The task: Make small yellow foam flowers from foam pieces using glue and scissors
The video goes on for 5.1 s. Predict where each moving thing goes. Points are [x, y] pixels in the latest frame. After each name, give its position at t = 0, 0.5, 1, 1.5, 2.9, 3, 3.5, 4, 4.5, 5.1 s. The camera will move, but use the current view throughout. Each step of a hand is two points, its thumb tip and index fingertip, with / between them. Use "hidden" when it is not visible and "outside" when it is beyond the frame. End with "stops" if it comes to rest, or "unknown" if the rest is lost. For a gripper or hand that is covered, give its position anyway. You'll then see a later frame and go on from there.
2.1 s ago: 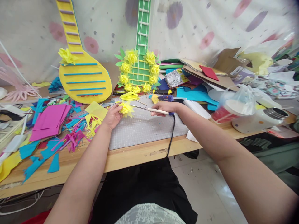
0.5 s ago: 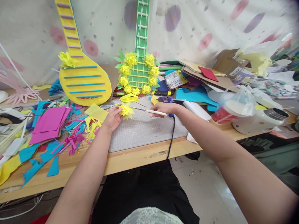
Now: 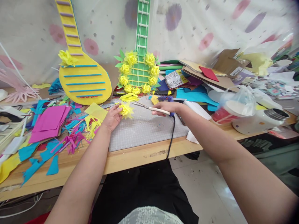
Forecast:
white-handled scissors: [151, 108] [153, 109] [151, 110] [152, 110] [153, 115] stops
left hand: [124, 109]/[121, 104] [125, 111]/[125, 105] [127, 112]/[127, 106] [126, 111]/[126, 106] [130, 108]/[134, 106] [130, 107]/[134, 106] [129, 108]/[134, 106] [129, 107]/[133, 106] [128, 107]/[131, 105] [124, 115]/[127, 105]
right hand: [151, 115]/[159, 114] [152, 115]/[157, 114] [150, 116]/[156, 116] [152, 117]/[157, 116] [155, 120]/[161, 121] [155, 120]/[161, 120] [154, 120]/[161, 119] [155, 120]/[161, 119] [155, 120]/[162, 118] [153, 120]/[159, 119]

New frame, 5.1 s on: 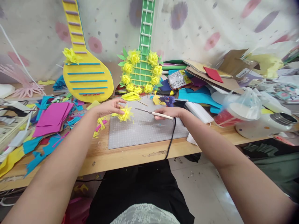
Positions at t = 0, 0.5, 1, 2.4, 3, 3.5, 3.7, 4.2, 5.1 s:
small yellow foam flower: [125, 113] [126, 114] [126, 115] [127, 116] [127, 115] [130, 116] [129, 116] [129, 116] [131, 107]
white-handled scissors: [154, 113] [152, 113] [152, 112] [152, 112] [152, 112] [143, 101] [138, 102] [144, 101] [145, 100]
left hand: [124, 113]/[128, 103] [127, 115]/[131, 106] [128, 116]/[132, 107] [128, 117]/[128, 110] [128, 117]/[128, 110] [128, 117]/[134, 101] [128, 117]/[135, 100] [128, 117]/[134, 99] [125, 105]/[126, 100]
right hand: [153, 120]/[160, 119] [152, 119]/[158, 119] [152, 118]/[156, 118] [152, 119]/[158, 118] [153, 117]/[158, 117] [136, 112]/[138, 110] [134, 115]/[137, 111] [139, 109]/[145, 106] [134, 102]/[137, 102]

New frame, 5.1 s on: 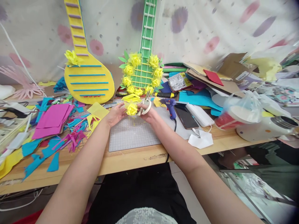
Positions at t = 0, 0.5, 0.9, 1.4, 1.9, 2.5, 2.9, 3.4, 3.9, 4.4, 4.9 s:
small yellow foam flower: [132, 110] [121, 107] [117, 109] [117, 108] [122, 109] [121, 109] [122, 109] [122, 109] [123, 110] [124, 111] [125, 112]
white-handled scissors: [146, 103] [147, 102] [144, 106] [146, 112] stops
left hand: [127, 107]/[127, 102] [118, 104]/[119, 103] [113, 107]/[114, 105] [116, 109]/[112, 101] [122, 111]/[118, 103] [121, 111]/[118, 103] [121, 111]/[118, 103] [121, 111]/[118, 102] [122, 111]/[119, 103] [123, 112]/[121, 104] [125, 113]/[122, 104]
right hand: [136, 104]/[138, 104] [140, 103]/[143, 109] [139, 109]/[145, 111] [141, 118]/[147, 118] [141, 119]/[149, 121] [141, 118]/[150, 119] [141, 118]/[150, 118] [142, 118]/[151, 118] [145, 118]/[155, 118] [143, 117]/[154, 119] [142, 116]/[153, 118]

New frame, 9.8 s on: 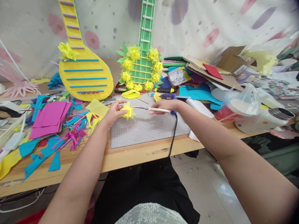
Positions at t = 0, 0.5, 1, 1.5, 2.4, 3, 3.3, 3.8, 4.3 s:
small yellow foam flower: [128, 111] [128, 111] [128, 111] [130, 112] [129, 106] [127, 107] [124, 104] [127, 107] [127, 106]
white-handled scissors: [151, 109] [151, 109] [152, 109] [152, 106] [145, 95] [145, 96] [153, 106] [153, 109] [154, 109]
left hand: [129, 112]/[127, 102] [129, 111]/[127, 102] [128, 111]/[127, 102] [131, 115]/[129, 103] [124, 102]/[125, 101] [126, 106]/[123, 100] [123, 105]/[117, 96] [126, 108]/[120, 96] [128, 108]/[120, 95]
right hand: [148, 116]/[157, 114] [149, 116]/[158, 114] [150, 115]/[160, 114] [149, 112]/[159, 112] [134, 101]/[139, 101] [133, 105]/[140, 105] [149, 112]/[156, 112] [150, 115]/[160, 117] [152, 114]/[161, 118]

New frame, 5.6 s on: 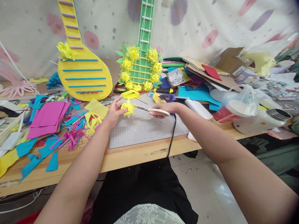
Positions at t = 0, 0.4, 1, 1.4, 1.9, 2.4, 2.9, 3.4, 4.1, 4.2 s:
white-handled scissors: [151, 110] [151, 110] [155, 110] [153, 110] [152, 110] [153, 109] [154, 109] [154, 109] [157, 109] [157, 109]
right hand: [148, 115]/[159, 117] [149, 115]/[159, 116] [153, 115]/[162, 116] [151, 116]/[160, 115] [151, 116]/[160, 115] [152, 115]/[161, 114] [153, 116]/[162, 115] [153, 116]/[161, 114] [156, 116]/[163, 115] [156, 116]/[162, 115]

